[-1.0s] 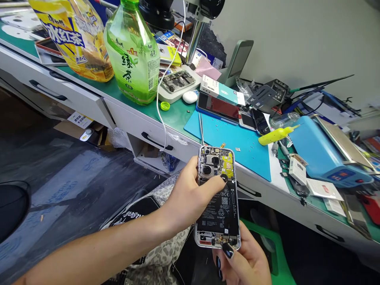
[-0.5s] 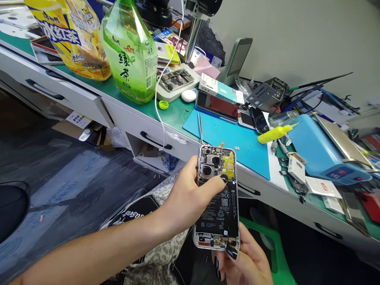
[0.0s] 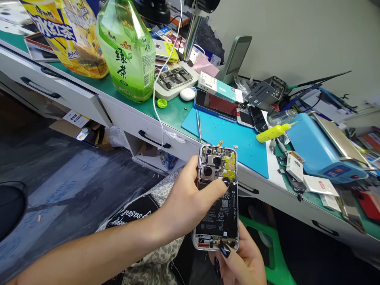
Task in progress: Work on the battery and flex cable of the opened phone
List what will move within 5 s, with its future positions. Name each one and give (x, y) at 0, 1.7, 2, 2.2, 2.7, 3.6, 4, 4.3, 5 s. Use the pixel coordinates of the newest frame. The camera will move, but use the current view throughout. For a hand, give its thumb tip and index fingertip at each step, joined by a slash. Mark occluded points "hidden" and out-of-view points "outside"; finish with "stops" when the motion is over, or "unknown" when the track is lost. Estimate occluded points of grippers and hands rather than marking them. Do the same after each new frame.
opened Huawei phone with exposed battery: (216, 199) (224, 212) (228, 214) (229, 215) (223, 211) (194, 236) (188, 239) (186, 238) (173, 262)
left hand: (226, 179)/(218, 170) (236, 213)/(232, 173) (237, 218)/(234, 180) (233, 223)/(235, 180) (231, 215)/(228, 178) (183, 234)/(188, 236) (178, 248)/(184, 246) (175, 246)/(182, 245) (172, 260)/(176, 260)

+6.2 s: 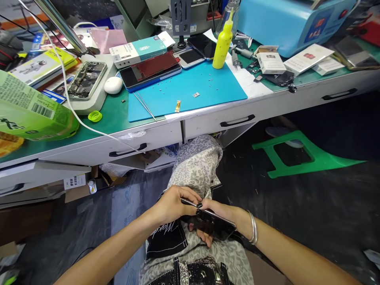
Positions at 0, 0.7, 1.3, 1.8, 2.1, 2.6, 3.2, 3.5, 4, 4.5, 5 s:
right hand: (191, 210)/(194, 231) (191, 211)/(193, 231) (191, 211)/(194, 231) (190, 211)/(193, 231) (191, 211)/(193, 231) (190, 211)/(191, 229) (191, 213)/(192, 231) (191, 213)/(193, 232) (191, 213)/(193, 232) (191, 210)/(191, 228) (190, 205)/(186, 220)

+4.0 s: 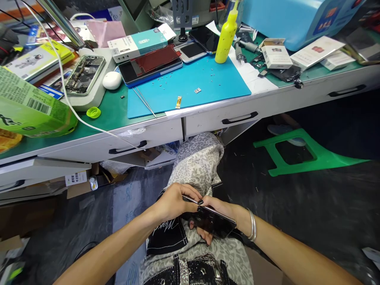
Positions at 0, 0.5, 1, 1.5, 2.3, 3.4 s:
opened Huawei phone with exposed battery: (207, 219) (207, 218) (208, 218) (208, 218) (203, 239) (208, 260)
left hand: (201, 206)/(199, 204) (202, 206)/(199, 204) (203, 206)/(200, 204) (203, 206)/(200, 203) (200, 258)/(209, 253) outside/(203, 276)
right hand: (191, 211)/(194, 229) (191, 208)/(191, 226) (190, 203)/(187, 218) (190, 203)/(186, 219) (205, 257)/(204, 241) (209, 282)/(198, 226)

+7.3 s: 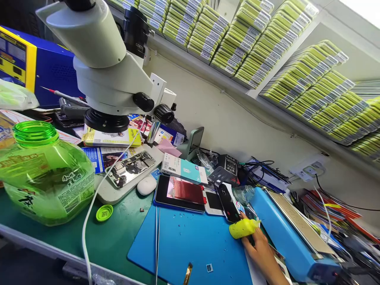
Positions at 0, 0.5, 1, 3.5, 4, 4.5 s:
glossy black phone back cover: hidden (228, 205) (226, 198) (252, 258) (191, 269) (189, 267)

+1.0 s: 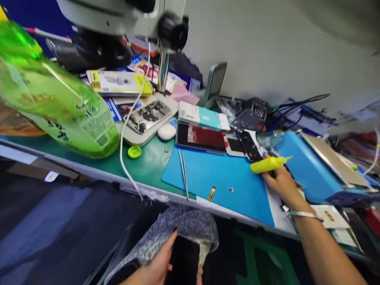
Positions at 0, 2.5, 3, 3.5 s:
opened Huawei phone with exposed battery: (183, 265) hidden hidden (183, 284)
glossy black phone back cover: (251, 147) (279, 188) (217, 192) (214, 192)
right hand: (256, 170)/(257, 162) (295, 219)/(290, 194) (222, 201)/(225, 188) (219, 199)/(220, 186)

